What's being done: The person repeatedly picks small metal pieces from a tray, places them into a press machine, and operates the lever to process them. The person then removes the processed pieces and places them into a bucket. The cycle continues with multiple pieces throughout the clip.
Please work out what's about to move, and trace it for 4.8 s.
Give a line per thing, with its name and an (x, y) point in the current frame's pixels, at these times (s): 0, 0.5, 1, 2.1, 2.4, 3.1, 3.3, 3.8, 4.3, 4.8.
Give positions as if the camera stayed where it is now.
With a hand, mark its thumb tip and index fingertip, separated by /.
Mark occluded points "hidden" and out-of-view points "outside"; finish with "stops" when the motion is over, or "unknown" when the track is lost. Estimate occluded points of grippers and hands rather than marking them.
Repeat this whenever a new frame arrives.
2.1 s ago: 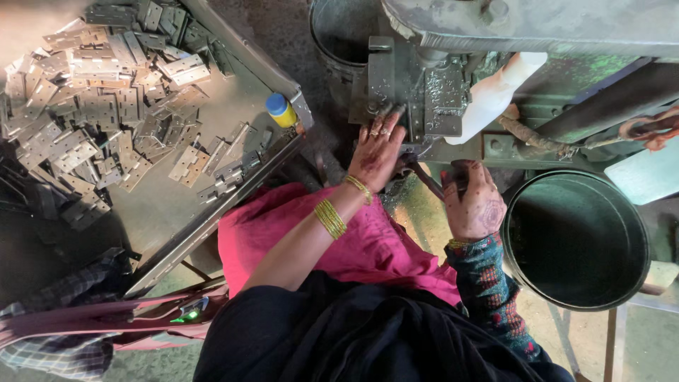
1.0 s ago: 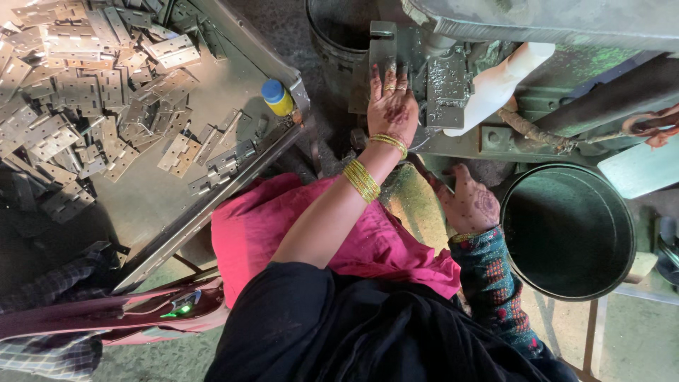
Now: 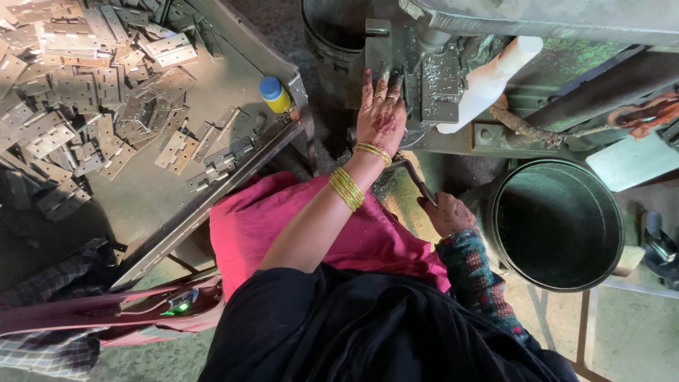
bent metal press lever: (420, 185) (413, 188) (418, 188) (424, 174) (424, 174) (424, 174) (425, 175) (412, 197) stops
steel hinge: (395, 77) (393, 72) (398, 57) hidden hidden hidden hidden hidden hidden hidden
steel hinge: (176, 152) (176, 152) (176, 152) (157, 152) (146, 156) (420, 105) (409, 92) (399, 77) (393, 66) (386, 50)
left hand: (397, 102)/(397, 84) (398, 103)/(397, 98) (396, 91)/(395, 80) (169, 167)/(151, 156) (159, 168)/(139, 164) (416, 123)/(418, 110) (403, 119)/(401, 106) (400, 102)/(392, 87) (396, 93)/(390, 75) (395, 77)/(391, 62)
right hand: (417, 201)/(433, 209) (415, 203)/(430, 206) (412, 205)/(426, 211) (436, 169)/(457, 155) (443, 166)/(458, 155) (454, 160)/(470, 149) (446, 168)/(463, 152) (412, 211)/(426, 216) (412, 207)/(425, 213) (410, 205)/(423, 210)

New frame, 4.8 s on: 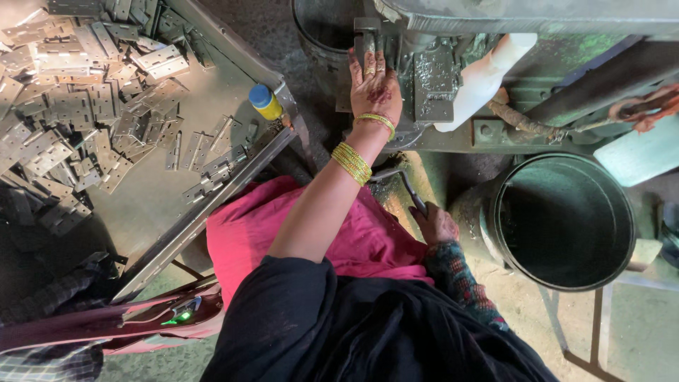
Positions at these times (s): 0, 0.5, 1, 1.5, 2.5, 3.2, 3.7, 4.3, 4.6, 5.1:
bent metal press lever: (413, 192) (426, 170) (430, 170) (419, 189) (420, 186) (417, 187) (401, 168) (401, 168) (401, 168) (413, 161)
steel hinge: (378, 53) (389, 113) (393, 96) (395, 68) (393, 60) (325, 125) hidden hidden hidden hidden
steel hinge: (173, 151) (173, 151) (173, 151) (173, 151) (173, 151) (173, 151) (158, 153) (166, 147) (170, 151) (376, 105)
left hand: (392, 77)/(388, 62) (386, 138)/(391, 128) (395, 115)/(391, 112) (398, 96)/(396, 81) (395, 96)/(393, 90) (325, 136)/(323, 118) (199, 153)/(180, 145) (179, 157)/(159, 154) (180, 164)/(165, 161) (391, 121)/(393, 108)
right hand: (412, 205)/(425, 210) (444, 163)/(455, 149) (446, 160)/(456, 151) (418, 205)/(431, 210) (416, 202)/(428, 207) (435, 183)/(451, 175) (440, 153)/(449, 154) (442, 157)/(444, 157) (436, 152)/(442, 157) (432, 155)/(438, 151)

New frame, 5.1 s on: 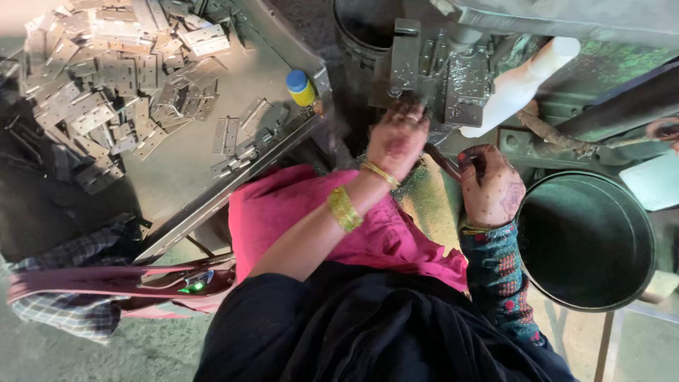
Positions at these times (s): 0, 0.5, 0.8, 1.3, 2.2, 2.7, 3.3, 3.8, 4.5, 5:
bent metal press lever: (443, 162) (444, 174) (434, 190) (436, 194) (441, 191) (464, 161) (476, 163) (473, 163) (451, 164) (442, 188)
steel hinge: (412, 104) (426, 81) (425, 73) (424, 70) (423, 48) (404, 121) (439, 119) (419, 90) (424, 74) (422, 70)
left hand: (422, 122)/(425, 109) (428, 109)/(426, 97) (427, 109)/(426, 96) (424, 103)/(423, 90) (419, 76)/(418, 63) (404, 131)/(413, 117) (428, 131)/(444, 109) (421, 114)/(430, 96) (427, 97)/(427, 78) (420, 96)/(416, 85)
right hand: (461, 160)/(467, 157) (448, 190)/(464, 184) (431, 210)/(440, 219) (429, 207)/(441, 215) (427, 208)/(440, 214) (461, 161)/(479, 147) (484, 151)/(494, 146) (482, 152)/(492, 150) (452, 175)/(470, 167) (435, 205)/(450, 209)

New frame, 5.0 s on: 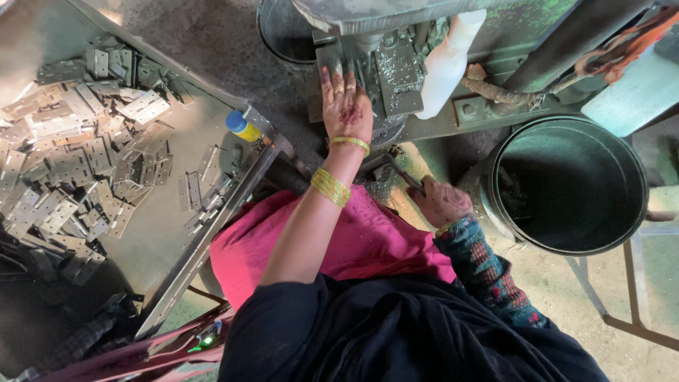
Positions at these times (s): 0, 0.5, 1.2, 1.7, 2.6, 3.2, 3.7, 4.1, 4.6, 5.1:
bent metal press lever: (406, 177) (404, 180) (402, 185) (408, 155) (415, 159) (403, 157) (407, 173) (406, 183) (404, 183) (403, 167)
steel hinge: (352, 71) (349, 74) (338, 55) hidden hidden hidden hidden hidden hidden hidden
steel hinge: (189, 191) (189, 191) (189, 191) (203, 179) (227, 160) (359, 95) (353, 87) (351, 77) (349, 70) (349, 61)
left hand: (357, 97)/(352, 87) (356, 96)/(348, 79) (351, 78)/(346, 63) (211, 199)/(201, 189) (227, 169)/(227, 159) (369, 118)/(366, 101) (364, 106)/(355, 91) (360, 99)/(355, 87) (358, 92)/(353, 80) (356, 86)/(352, 71)
right hand: (408, 194)/(424, 193) (403, 196)/(421, 200) (400, 199)/(414, 201) (409, 166)/(421, 148) (420, 163)/(427, 148) (404, 161)/(418, 147) (408, 192)/(423, 185) (409, 197)/(424, 196) (405, 198)/(419, 201) (409, 189)/(430, 189)

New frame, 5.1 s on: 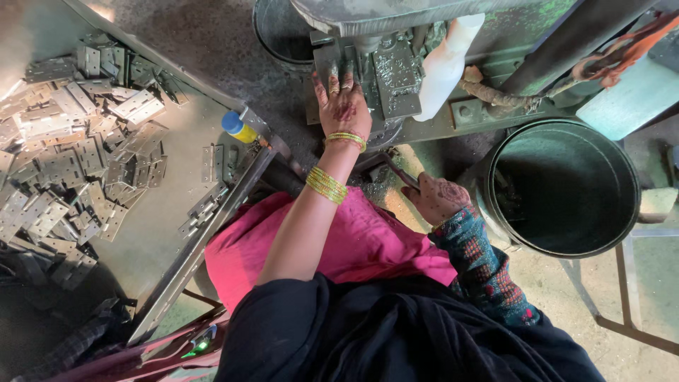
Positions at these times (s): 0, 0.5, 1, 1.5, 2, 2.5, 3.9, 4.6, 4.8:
bent metal press lever: (400, 173) (404, 182) (398, 168) (397, 163) (403, 186) (406, 185) (378, 170) stops
steel hinge: (349, 70) (348, 63) (366, 84) (355, 81) (354, 69) (348, 67) hidden hidden hidden
small bunch of steel hinges: hidden hidden hidden hidden hidden hidden (105, 170) (162, 193) (165, 207)
left hand: (355, 94)/(351, 79) (353, 95)/(350, 81) (373, 109)/(375, 100) (363, 118)/(359, 109) (360, 101)/(357, 87) (357, 96)/(354, 84) (159, 161)/(159, 159) (180, 178)/(183, 183) (188, 193)/(185, 183)
right hand: (406, 195)/(426, 194) (407, 193)/(422, 193) (409, 164)/(415, 154) (404, 169)/(416, 155) (403, 198)/(417, 198) (402, 200)/(418, 198) (396, 154)/(406, 158) (387, 157)/(395, 154) (388, 160)/(395, 155)

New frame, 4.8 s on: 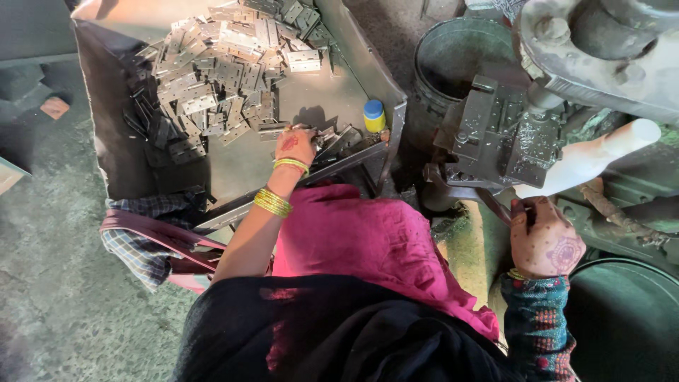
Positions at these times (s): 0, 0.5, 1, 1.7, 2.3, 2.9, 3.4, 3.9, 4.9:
bent metal press lever: (496, 207) (495, 210) (499, 204) (486, 238) (481, 246) (484, 244) (521, 218) (517, 220) (498, 216)
steel hinge: hidden (314, 136) (476, 144) (500, 124) (500, 116) (498, 103) (483, 161) (499, 144) (479, 182)
left hand: (309, 141)/(311, 131) (307, 140)/(311, 129) (463, 150)/(472, 129) (494, 150)/(494, 135) (495, 143)/(496, 133) (496, 131)/(496, 119) (480, 182)/(491, 172) (490, 160)/(491, 142) (455, 179)/(466, 164)
right hand: (515, 204)/(523, 205) (515, 211)/(522, 209) (517, 204)/(528, 206) (482, 253)/(496, 261) (477, 254)/(488, 263) (479, 256)/(492, 263) (540, 222)/(556, 215) (526, 224)/(543, 218) (515, 211)/(532, 201)

